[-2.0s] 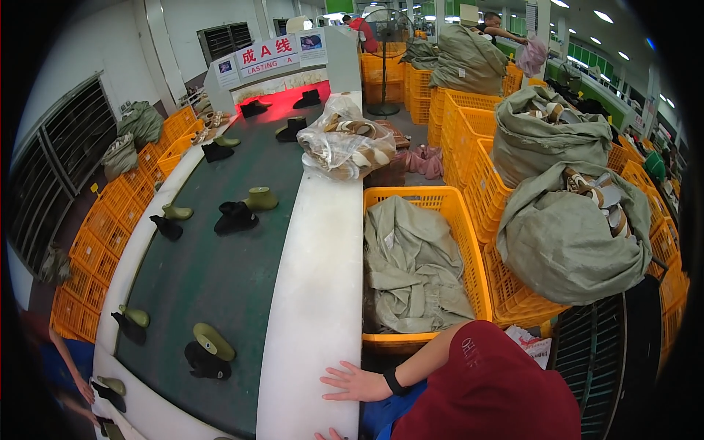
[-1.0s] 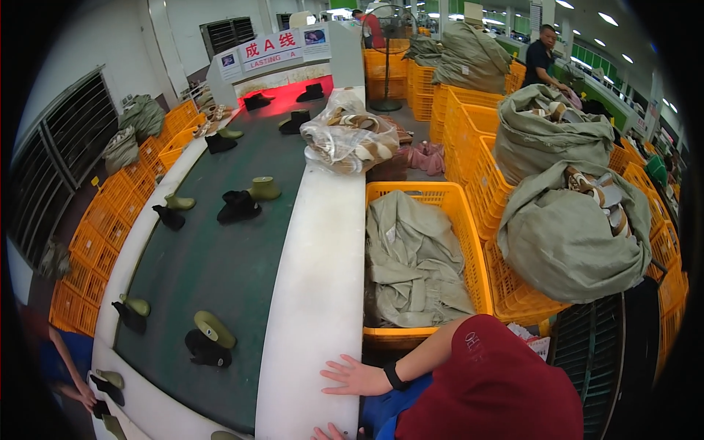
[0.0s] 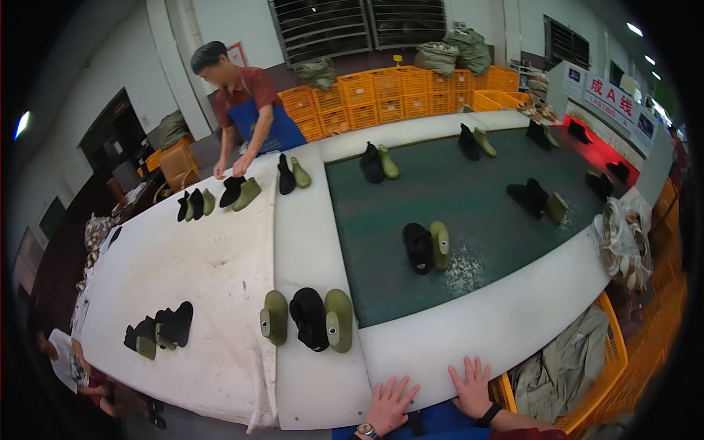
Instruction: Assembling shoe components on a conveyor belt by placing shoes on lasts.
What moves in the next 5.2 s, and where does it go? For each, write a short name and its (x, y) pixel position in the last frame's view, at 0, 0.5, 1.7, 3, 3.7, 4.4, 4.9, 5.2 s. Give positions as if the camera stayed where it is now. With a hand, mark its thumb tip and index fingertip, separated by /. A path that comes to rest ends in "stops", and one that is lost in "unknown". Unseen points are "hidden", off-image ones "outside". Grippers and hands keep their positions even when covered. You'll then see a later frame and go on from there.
left hand: (405, 413)/(418, 386) (397, 413)/(409, 387) (395, 410)/(408, 385) (396, 414)/(410, 388) (410, 412)/(420, 382) (415, 408)/(424, 380) (280, 392)/(270, 369) (171, 342)/(158, 339)

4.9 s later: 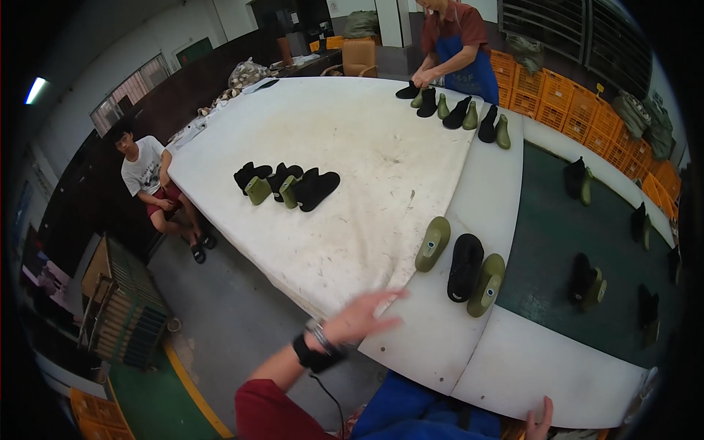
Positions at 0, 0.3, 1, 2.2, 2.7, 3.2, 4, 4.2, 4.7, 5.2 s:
black ankle boot upper: (465, 267) (465, 267) (465, 267) (465, 267) (465, 267) (465, 267) (465, 267) (465, 267) (465, 267) (477, 216)
black boot upper with green last: (311, 189) (304, 192) (367, 217) (408, 226) stops
black boot upper with green last: (276, 183) (276, 183) (276, 183) (277, 181) (308, 179) (361, 222) stops
black ankle boot upper: (250, 176) (250, 176) (250, 176) (250, 176) (250, 176) (250, 176) (301, 199) (323, 208) (353, 221) (353, 221)
left hand: (397, 320)/(404, 292) (284, 204)/(271, 193) (356, 226)/(338, 220) (272, 188)/(257, 188) (301, 184)/(294, 186) (308, 191)/(293, 172) (298, 211)/(290, 211) (315, 229)/(311, 213) (463, 299)/(466, 276) (450, 230)/(452, 227)
right hand: (532, 413)/(547, 397) (562, 419)/(555, 426) (554, 409)/(539, 410) (556, 380)/(552, 380) (568, 401)/(558, 401) (573, 387)/(563, 385) (560, 413)/(548, 412) (553, 409)/(539, 404) (538, 408)/(533, 406) (538, 411)/(534, 408)

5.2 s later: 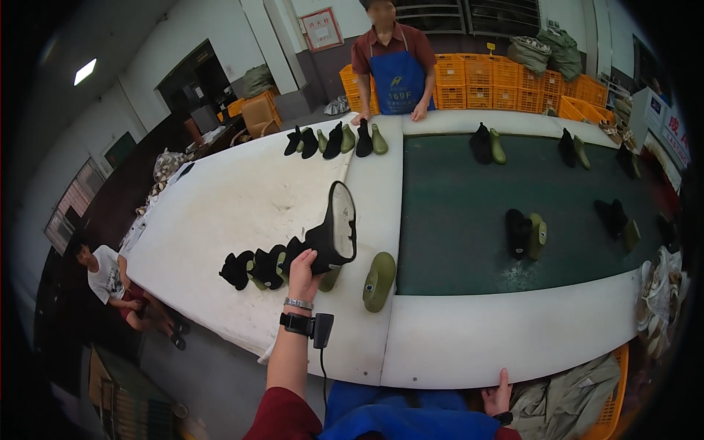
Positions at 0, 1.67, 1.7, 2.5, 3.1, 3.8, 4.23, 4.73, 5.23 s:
black ankle boot upper: (332, 231) (414, 323) (409, 327) (415, 327) (416, 328) (409, 339) (412, 363) (417, 374) (410, 358)
left hand: (314, 251)/(318, 247) (383, 353)/(396, 328) (380, 353)/(397, 331) (399, 339)/(409, 333) (417, 355)/(426, 339) (408, 357)/(418, 344) (410, 363)/(421, 351) (413, 372)/(426, 362) (417, 379)/(430, 369)
right hand: (506, 371)/(507, 369) (412, 349)/(442, 304) (409, 350)/(436, 305) (436, 334)/(430, 310) (417, 344)/(425, 314) (420, 344)/(415, 328) (435, 336)/(421, 327) (447, 343)/(440, 324) (422, 358)/(416, 343)

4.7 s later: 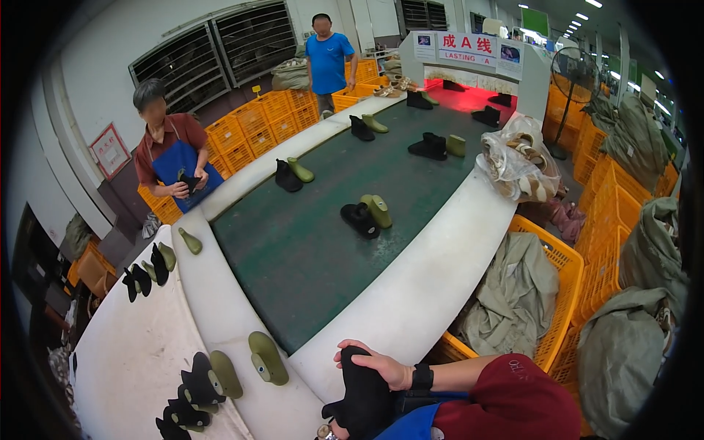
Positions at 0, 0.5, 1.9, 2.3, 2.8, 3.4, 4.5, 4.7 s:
black ankle boot upper: (361, 394) (344, 388) (351, 372) (346, 373) (347, 353) (388, 125) (297, 374) (309, 369)
left hand: (358, 395)/(359, 380) (366, 397)/(367, 382) (356, 401)/(355, 384) (331, 385)/(337, 378) (329, 376)/(333, 367) (332, 382)/(340, 379) (285, 381)/(287, 364) (294, 377)/(305, 363)
right hand: (352, 357)/(335, 348) (348, 382)/(337, 374) (355, 361)/(343, 347) (354, 368)/(341, 356) (369, 352)/(356, 330) (410, 128)/(385, 143) (315, 396)/(305, 394) (326, 391)/(321, 391)

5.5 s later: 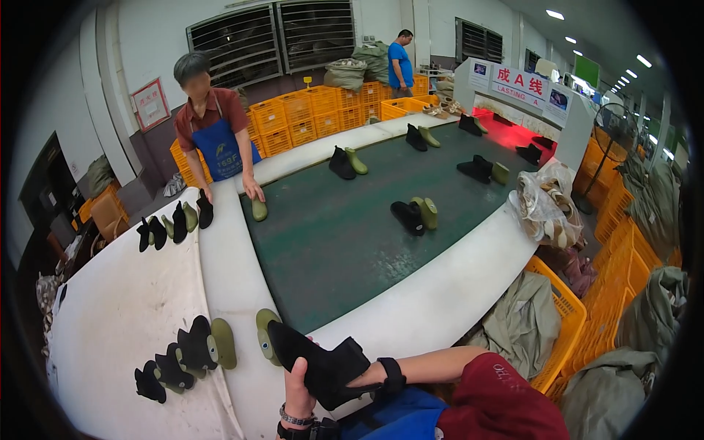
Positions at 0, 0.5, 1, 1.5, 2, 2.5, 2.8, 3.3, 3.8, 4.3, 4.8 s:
black ankle boot upper: (319, 364) (336, 351) (343, 354) (335, 342) (317, 368) (319, 363) (328, 353) (328, 359) (322, 373) (323, 389) (341, 367)
left hand: (297, 359)/(308, 342) (297, 330)/(288, 306) (306, 329)/(297, 311) (312, 342)/(330, 331) (288, 355)/(333, 350) (295, 360)/(315, 350) (322, 357)/(318, 344) (314, 370)/(324, 356) (297, 361)/(289, 339) (271, 362)/(279, 354) (302, 349)/(303, 337)
right hand: (323, 375)/(315, 366) (344, 365)/(333, 361) (348, 372)/(334, 364) (339, 365)/(326, 348) (347, 365)/(330, 325) (354, 352)/(349, 346) (351, 378)/(335, 370) (344, 389)/(342, 385) (340, 399)/(327, 390) (346, 393)/(324, 384) (348, 362)/(334, 360)

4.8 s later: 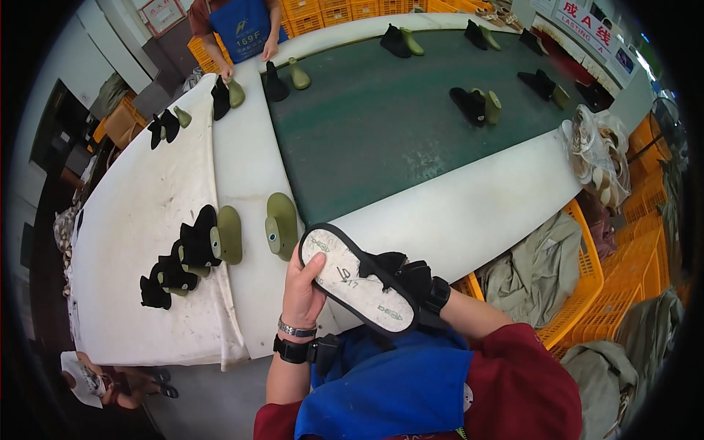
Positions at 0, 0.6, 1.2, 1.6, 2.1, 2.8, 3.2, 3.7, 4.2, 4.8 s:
black ankle boot upper: (361, 278) (356, 258) (347, 260) (346, 263) (341, 263) (421, 234) (432, 225) (434, 228) (432, 227) (416, 241)
green shoe last: (282, 225) (282, 225) (282, 225) (282, 225) (282, 225) (282, 225) (283, 226) (314, 196) (372, 151) (380, 152)
left hand: (317, 250)/(320, 235) (326, 259)/(346, 254) (316, 264)/(335, 253) (306, 264)/(325, 252) (303, 270)/(319, 260) (286, 274)/(259, 249) (299, 260)/(272, 238) (320, 209)/(307, 182) (379, 184)/(369, 143) (405, 247)/(403, 229)
right hand: (371, 274)/(354, 267) (362, 301)/(356, 277) (351, 330)/(357, 322) (349, 320)/(353, 310) (348, 299)/(347, 282) (420, 258)/(414, 248) (431, 238)/(428, 229) (435, 248)/(427, 230) (433, 247)/(426, 234) (417, 266)/(408, 239)

